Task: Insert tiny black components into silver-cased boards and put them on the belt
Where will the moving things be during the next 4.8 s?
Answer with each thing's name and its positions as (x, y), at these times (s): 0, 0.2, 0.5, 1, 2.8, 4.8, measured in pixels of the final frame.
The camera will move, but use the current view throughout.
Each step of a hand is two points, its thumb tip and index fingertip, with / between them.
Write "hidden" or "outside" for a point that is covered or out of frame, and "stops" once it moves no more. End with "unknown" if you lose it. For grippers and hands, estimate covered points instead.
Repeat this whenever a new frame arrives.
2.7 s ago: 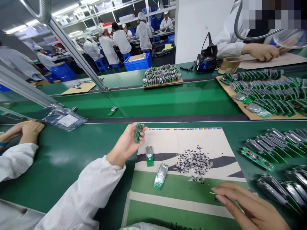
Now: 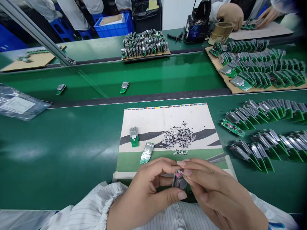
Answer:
silver-cased green circuit board: (179, 181) (178, 179) (177, 177) (179, 176) outside outside
silver-cased green circuit board: (125, 87) (125, 87) (125, 87) (125, 87) (133, 117) hidden
left hand: (184, 194)/(189, 178) (184, 194)/(188, 177) (182, 191)/(186, 176) (184, 190)/(189, 179) (141, 122)/(139, 117) unknown
right hand: (196, 183)/(183, 179) (190, 175)/(195, 195) (194, 173)/(194, 189) (189, 173)/(201, 171) outside (188, 150)/(185, 152)

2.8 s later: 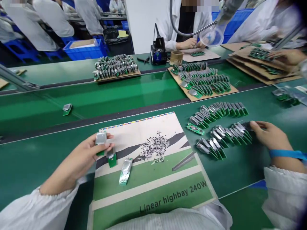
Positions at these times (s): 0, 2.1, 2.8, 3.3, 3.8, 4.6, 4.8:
silver-cased green circuit board: (248, 127) (238, 129) (238, 129) hidden hidden hidden hidden
silver-cased green circuit board: (101, 141) hidden (116, 191) (120, 200) (122, 201) (123, 204) (123, 205)
silver-cased green circuit board: (67, 109) hidden (136, 183) (138, 188) (141, 187) (144, 187) (145, 188)
right hand: (247, 119)/(255, 127) (161, 159)/(159, 162) (168, 174)/(158, 178) (164, 179)/(164, 197) (163, 183)/(159, 199) (163, 185)/(158, 198) (161, 184)/(157, 192)

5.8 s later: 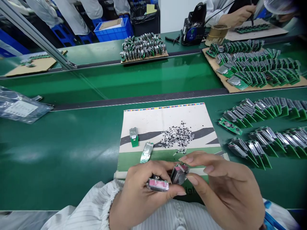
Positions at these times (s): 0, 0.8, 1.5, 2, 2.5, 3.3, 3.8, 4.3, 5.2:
silver-cased green circuit board: (158, 185) (167, 203) (162, 188) (160, 175) (159, 164) (145, 158) (78, 95) (85, 89) (143, 173)
silver-cased green circuit board: (179, 174) (180, 177) (186, 173) outside outside hidden hidden hidden hidden
silver-cased green circuit board: (37, 98) (37, 98) (37, 98) (37, 98) (37, 98) (37, 98) (78, 93) (89, 92) (166, 171)
left hand: (182, 193)/(169, 187) (177, 191)/(178, 195) (177, 184)/(171, 190) unknown
right hand: (195, 174)/(206, 176) (195, 172)/(198, 182) (199, 173)/(194, 171) outside outside (178, 151)/(177, 156) (190, 159)/(183, 161) unknown

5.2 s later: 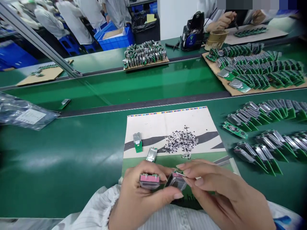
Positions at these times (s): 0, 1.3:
silver-cased green circuit board: (150, 181) (154, 197)
left hand: (180, 193)/(168, 184) (187, 198)/(170, 197)
right hand: (193, 182)/(192, 186) (192, 186)/(198, 190)

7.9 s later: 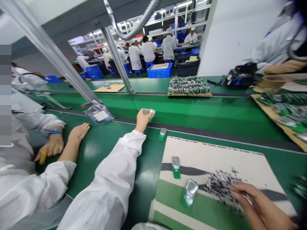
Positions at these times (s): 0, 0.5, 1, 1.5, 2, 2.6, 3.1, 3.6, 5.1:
silver-cased green circuit board: (146, 112) (167, 166) outside outside outside outside (145, 226) (147, 227) outside
silver-cased green circuit board: (152, 115) (182, 177) outside outside outside (172, 225) (165, 212) (165, 208) (180, 214)
left hand: (151, 110)/(150, 109) (187, 179)/(175, 169) outside outside outside outside outside/(156, 226) (171, 224)/(156, 223) outside
right hand: (235, 195)/(231, 189) outside/(266, 222) unknown

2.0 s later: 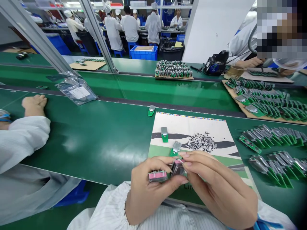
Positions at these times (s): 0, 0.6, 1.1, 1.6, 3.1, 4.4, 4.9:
silver-cased green circuit board: (157, 176) (147, 169) (143, 164) (144, 165) (160, 177) hidden hidden
silver-cased green circuit board: (177, 168) (165, 158) (159, 152) (158, 151) (170, 151) outside hidden
left hand: (185, 179)/(171, 174) (172, 169)/(158, 165) (166, 163)/(153, 160) (163, 160)/(152, 160) (171, 167)/(171, 169) unknown
right hand: (192, 168)/(184, 170) (176, 157)/(166, 158) (167, 152)/(162, 154) (168, 151)/(162, 153) (179, 151)/(181, 150) outside unknown

